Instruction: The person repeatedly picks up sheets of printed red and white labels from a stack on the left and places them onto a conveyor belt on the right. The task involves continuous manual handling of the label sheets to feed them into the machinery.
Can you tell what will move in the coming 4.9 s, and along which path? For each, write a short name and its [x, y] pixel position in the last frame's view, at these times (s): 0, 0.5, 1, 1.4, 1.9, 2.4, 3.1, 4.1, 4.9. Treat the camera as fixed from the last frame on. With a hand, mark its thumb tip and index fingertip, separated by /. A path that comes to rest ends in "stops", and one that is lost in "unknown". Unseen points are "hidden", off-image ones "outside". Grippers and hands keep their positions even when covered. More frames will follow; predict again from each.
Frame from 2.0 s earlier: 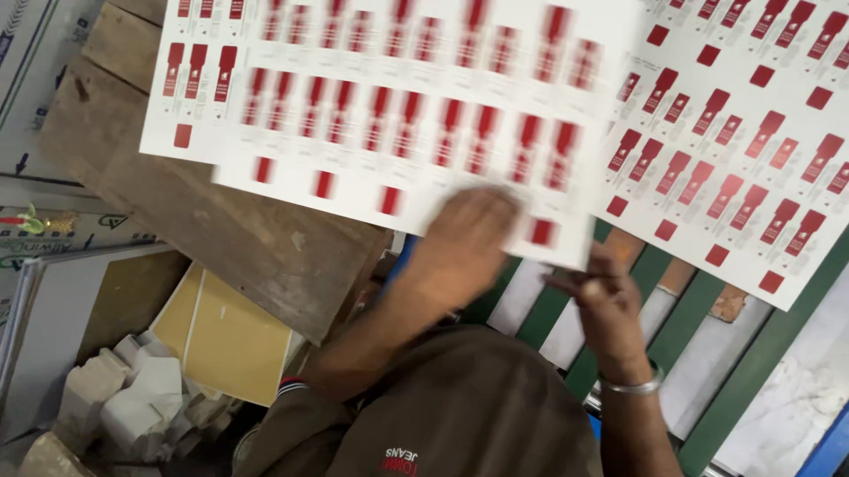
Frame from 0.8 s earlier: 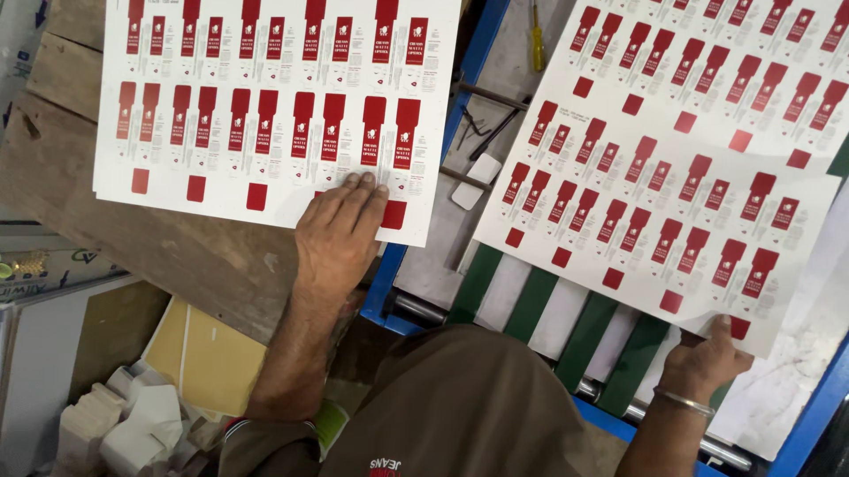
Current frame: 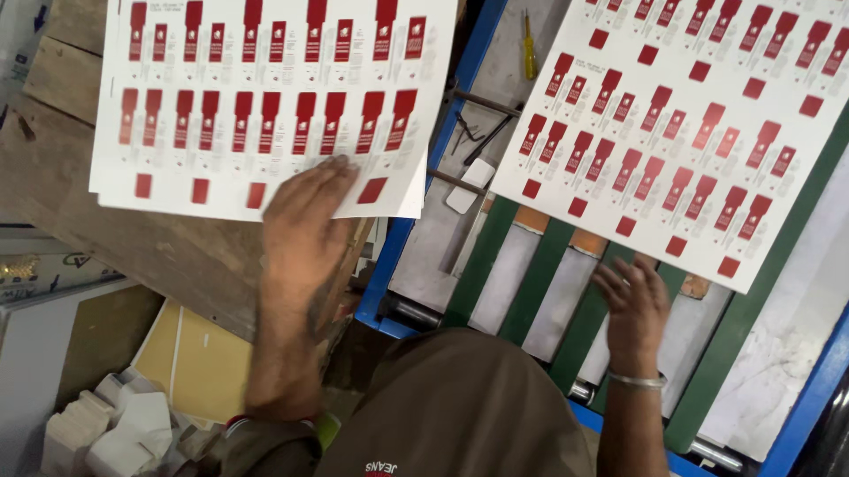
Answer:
red and white label sheet: [268, 90] [505, 150] [659, 213] [648, 208] [675, 170] stops
red and white label sheet: hidden [251, 90] [251, 90] [251, 90] [262, 93] [430, 144] [660, 221] [677, 58] [677, 58]
red and white label sheet: hidden hidden hidden hidden hidden [181, 94] [181, 94] [264, 101] [552, 149]
left hand: [340, 211]/[351, 168] [469, 257]/[449, 194] [370, 207]/[370, 174] [364, 211]/[367, 177] [325, 200]/[328, 168] [513, 294]/[513, 237] [408, 204]/[380, 170] [351, 210]/[336, 177] [438, 249]/[415, 192]
right hand: [638, 272]/[636, 259] [617, 247]/[644, 216] [714, 317]/[741, 305] [704, 306]/[739, 291] [700, 300]/[689, 295] [535, 262]/[542, 221] [708, 318]/[732, 303] [667, 288]/[659, 284] [659, 253]/[695, 224]

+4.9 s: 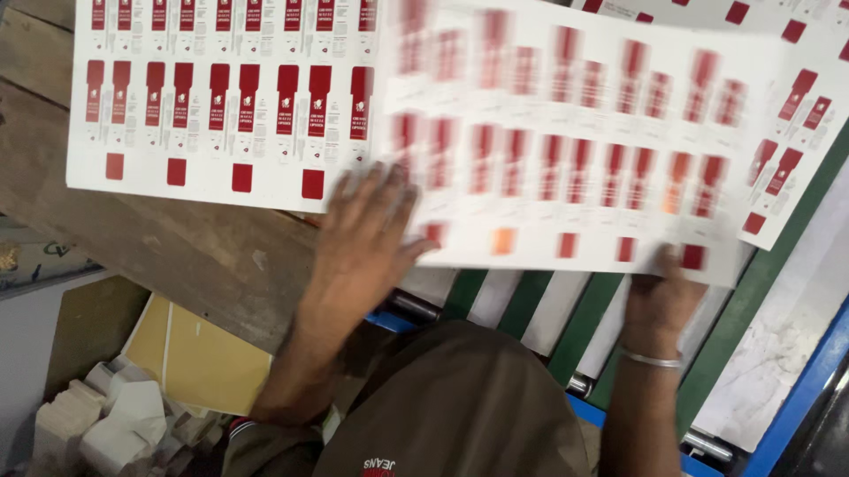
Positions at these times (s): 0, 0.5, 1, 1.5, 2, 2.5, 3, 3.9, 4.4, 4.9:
red and white label sheet: [564, 143] [651, 213] [645, 192] outside stops
red and white label sheet: [225, 80] [225, 80] [225, 80] [231, 80] [496, 143] [663, 210] [644, 199] outside stops
red and white label sheet: hidden hidden hidden hidden [247, 73] [247, 73] [247, 73] [524, 195] [730, 201] [634, 240]
left hand: [437, 245]/[412, 186] [372, 208]/[374, 173] [375, 206]/[373, 174] [313, 210]/[318, 164] [493, 274]/[479, 213] [378, 200]/[370, 162] [370, 215]/[368, 170] [594, 316]/[597, 285] [379, 199]/[349, 153] [354, 199]/[333, 164]
right hand: [661, 244]/[698, 214] [702, 312]/[731, 294] [715, 282]/[730, 267] [675, 276]/[665, 271] [607, 247]/[631, 212] [714, 301]/[736, 286] [699, 283]/[714, 271] [611, 294]/[598, 246] [726, 267]/[753, 247] [665, 303]/[703, 287]

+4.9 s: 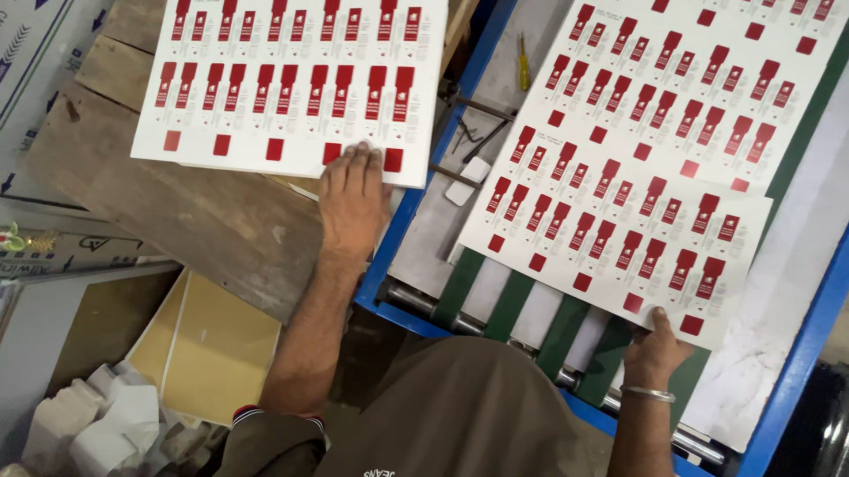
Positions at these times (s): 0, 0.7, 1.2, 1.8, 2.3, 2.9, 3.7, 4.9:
red and white label sheet: [617, 232] [610, 191] [646, 164] [668, 140] [788, 32] [788, 32] [788, 32] hidden
red and white label sheet: [292, 73] [259, 75] [299, 68] [321, 88] [535, 135] [674, 167] [722, 18] [722, 18]
red and white label sheet: hidden hidden hidden hidden [353, 60] [353, 60] [336, 72] [659, 196]
left hand: [388, 186]/[376, 153] [382, 198]/[379, 166] [375, 196]/[372, 157] [345, 195]/[354, 166] [505, 247]/[497, 209] [386, 194]/[380, 165] [349, 206]/[349, 167] [392, 195]/[383, 164]
right hand: [655, 310]/[689, 297] [674, 291]/[671, 292] [620, 235]/[657, 218] [618, 204]/[653, 181] [574, 228]/[572, 213] [670, 280]/[684, 268] [673, 264]/[663, 263] [685, 283]/[697, 269]

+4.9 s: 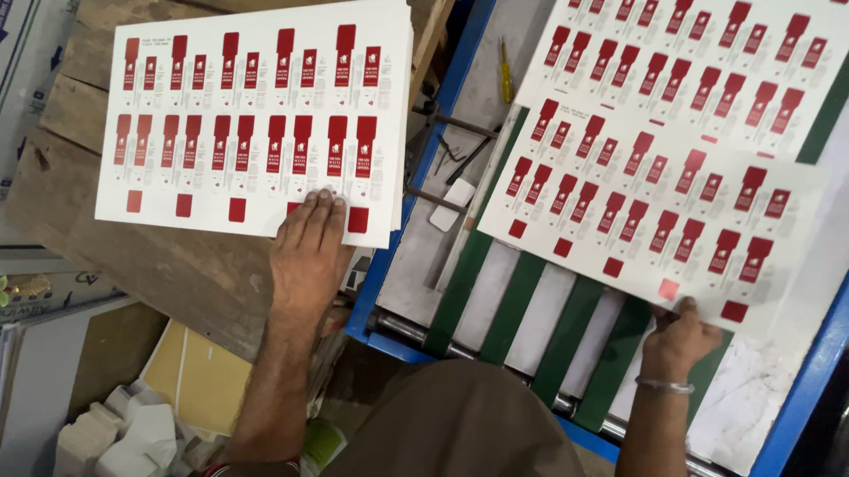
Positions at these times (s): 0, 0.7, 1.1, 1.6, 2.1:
red and white label sheet: [650, 212] [638, 176] [651, 151] [661, 119] [665, 83]
left hand: [353, 233]/[338, 203] [337, 244]/[336, 213] [313, 235]/[319, 200] stops
right hand: [686, 298]/[700, 281] [684, 269]/[671, 262] [678, 244]/[706, 243] [627, 200]/[678, 173] [635, 169]/[667, 140]

